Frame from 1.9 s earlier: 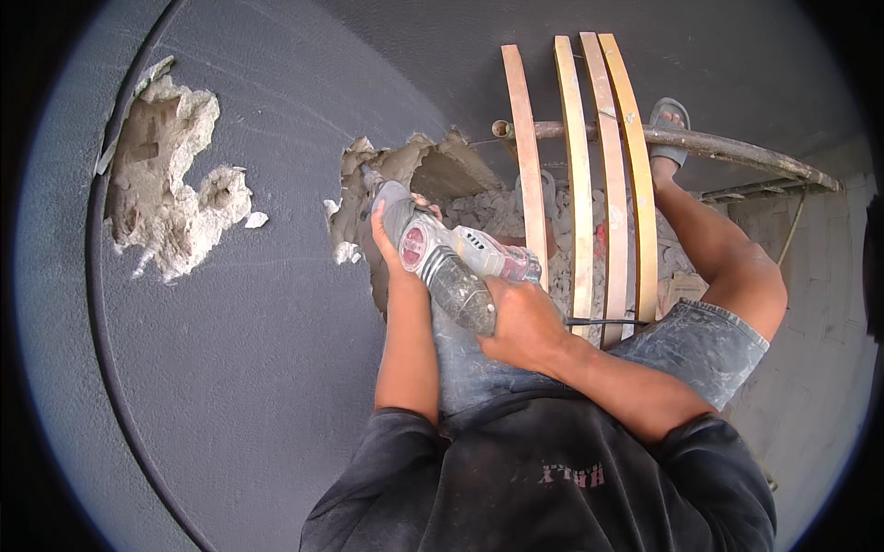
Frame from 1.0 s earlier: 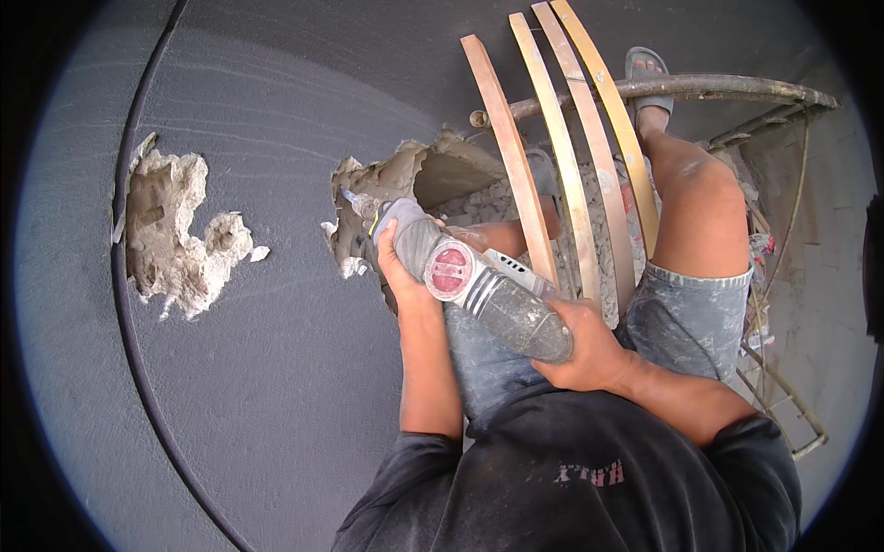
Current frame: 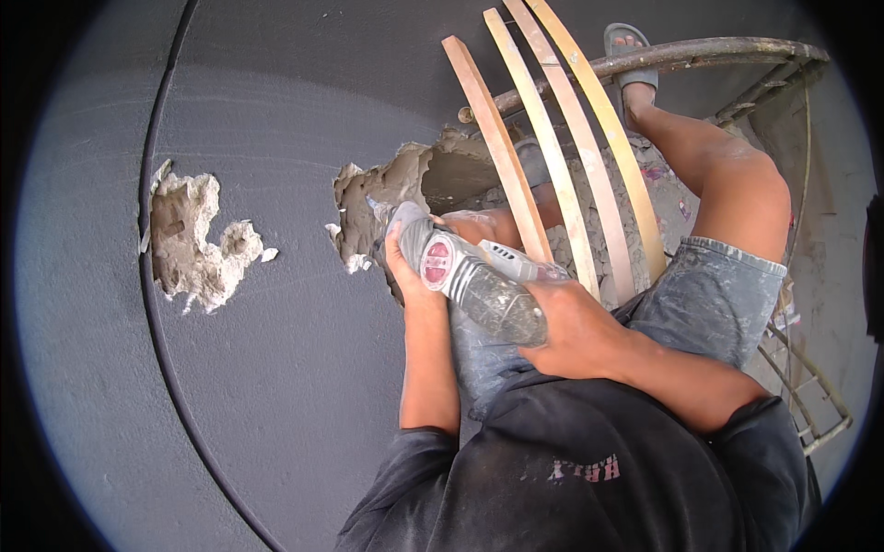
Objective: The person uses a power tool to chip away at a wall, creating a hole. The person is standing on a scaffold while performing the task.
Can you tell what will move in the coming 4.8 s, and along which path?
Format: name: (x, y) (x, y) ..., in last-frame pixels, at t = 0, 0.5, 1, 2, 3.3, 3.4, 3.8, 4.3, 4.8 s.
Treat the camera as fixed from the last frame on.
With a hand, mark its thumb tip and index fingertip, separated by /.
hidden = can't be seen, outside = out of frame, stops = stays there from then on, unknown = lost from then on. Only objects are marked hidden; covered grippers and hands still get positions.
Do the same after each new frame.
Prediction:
gray rotary hammer drill: (460, 270) (489, 295) (461, 295) (497, 280) (525, 321) (524, 318) (513, 310) (471, 300) (479, 260)
left hand: (393, 228)/(426, 221) (401, 253)/(433, 243) (384, 253)/(410, 242) (404, 233)/(433, 224) (422, 265)/(457, 251) (422, 264)/(457, 251) (409, 255)/(443, 242) (381, 242)/(414, 233) (382, 217)/(409, 205)
right hand: (525, 344)/(522, 309) (571, 349)/(566, 320) (543, 357)/(532, 316) (578, 343)/(572, 307) (616, 384)/(610, 354) (616, 382)/(609, 353) (599, 375)/(591, 346) (559, 370)/(559, 343) (572, 308)/(562, 268)

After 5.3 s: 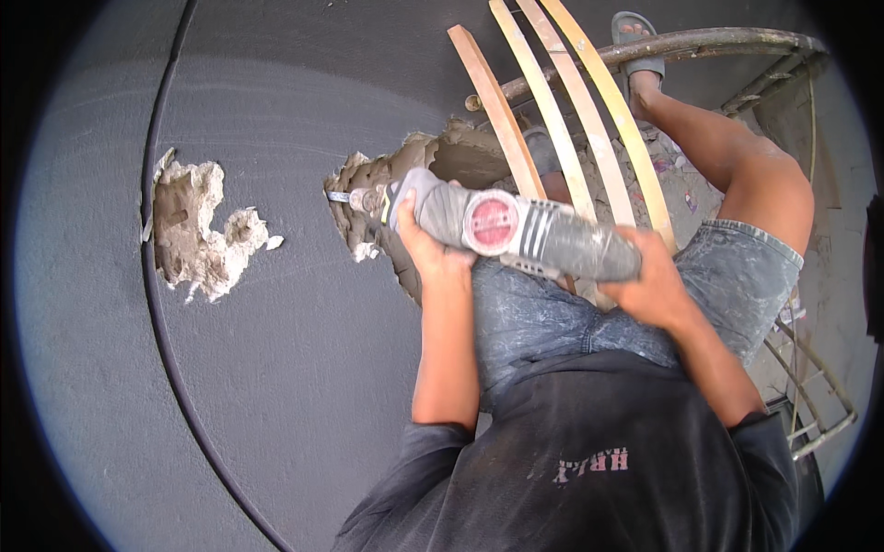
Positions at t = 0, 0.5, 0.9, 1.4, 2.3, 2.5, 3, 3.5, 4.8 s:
gray rotary hammer drill: (506, 226) (541, 288) (490, 304) (470, 284) (498, 304) (494, 308) (464, 289) (488, 244) (415, 179)
left hand: (411, 195)/(440, 181) (433, 246)/(463, 231) (394, 252)/(424, 241) (372, 233)/(398, 221) (405, 257)/(434, 243) (401, 270)/(429, 251) (379, 250)/(406, 235) (408, 199)/(433, 188) (345, 210)/(355, 181)
right hand: (605, 284)/(607, 241) (628, 342)/(634, 298) (584, 371)/(580, 328) (549, 353)/(549, 302) (589, 363)/(583, 321) (587, 364)/(580, 327) (546, 344)/(541, 304) (569, 306)/(570, 256) (526, 148)/(475, 90)

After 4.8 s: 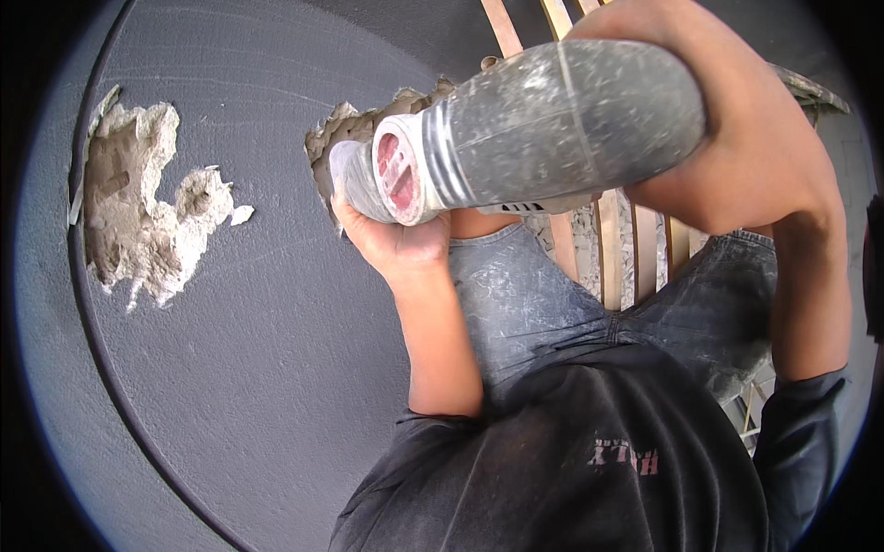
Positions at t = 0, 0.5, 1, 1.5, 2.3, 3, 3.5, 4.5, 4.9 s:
gray rotary hammer drill: (477, 152) (452, 240) (508, 321) (547, 187) (439, 221) (527, 266) (485, 287) (468, 254) (463, 242)
left hand: (347, 175)/(365, 139) (345, 216)/(369, 188) (407, 280)/(436, 258) (414, 170)/(446, 147) (362, 199)/(389, 180) (427, 219)/(460, 209) (401, 249)/(432, 230) (395, 225)/(425, 209) (395, 213)/(424, 198)
right hand: (650, 159)/(607, 71) (576, 294)/(566, 237) (600, 386)/(592, 345) (661, 247)/(664, 175) (530, 251)/(504, 187) (630, 340)/(621, 290) (568, 357)/(560, 312) (546, 319)/(542, 274) (540, 291)/(536, 244)

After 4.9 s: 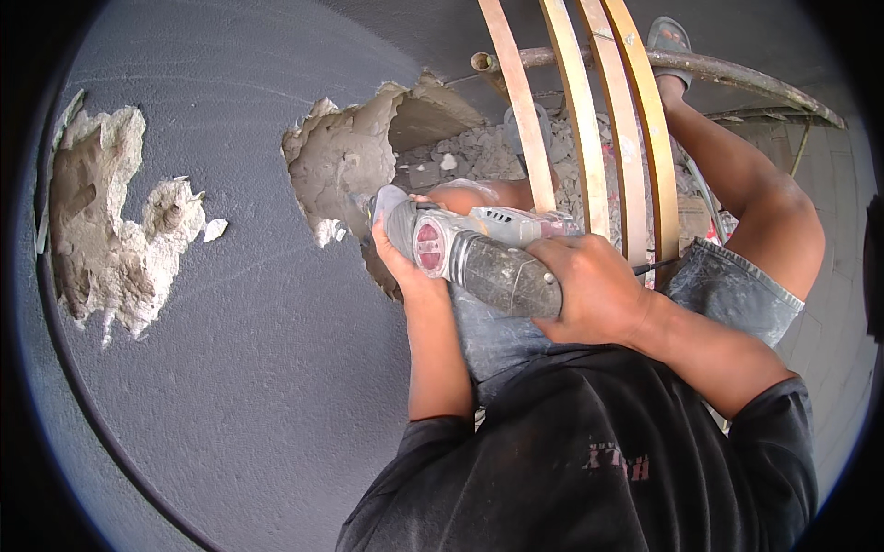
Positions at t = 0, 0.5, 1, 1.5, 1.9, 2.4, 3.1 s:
gray rotary hammer drill: (456, 251) (453, 239) (438, 250) (433, 253) (513, 252) (490, 235) (491, 238)
left hand: (382, 217)/(413, 201) (376, 208)/(406, 192) (368, 219)/(397, 201) (366, 219)/(396, 205) (409, 205)/(447, 192) (402, 202)/(431, 187) (409, 212)/(438, 196)
right hand: (539, 308)/(536, 259) (532, 299)/(524, 244) (508, 313)/(508, 260) (503, 312)/(506, 274) (606, 329)/(601, 281) (582, 293)/(569, 252) (597, 284)/(582, 244)

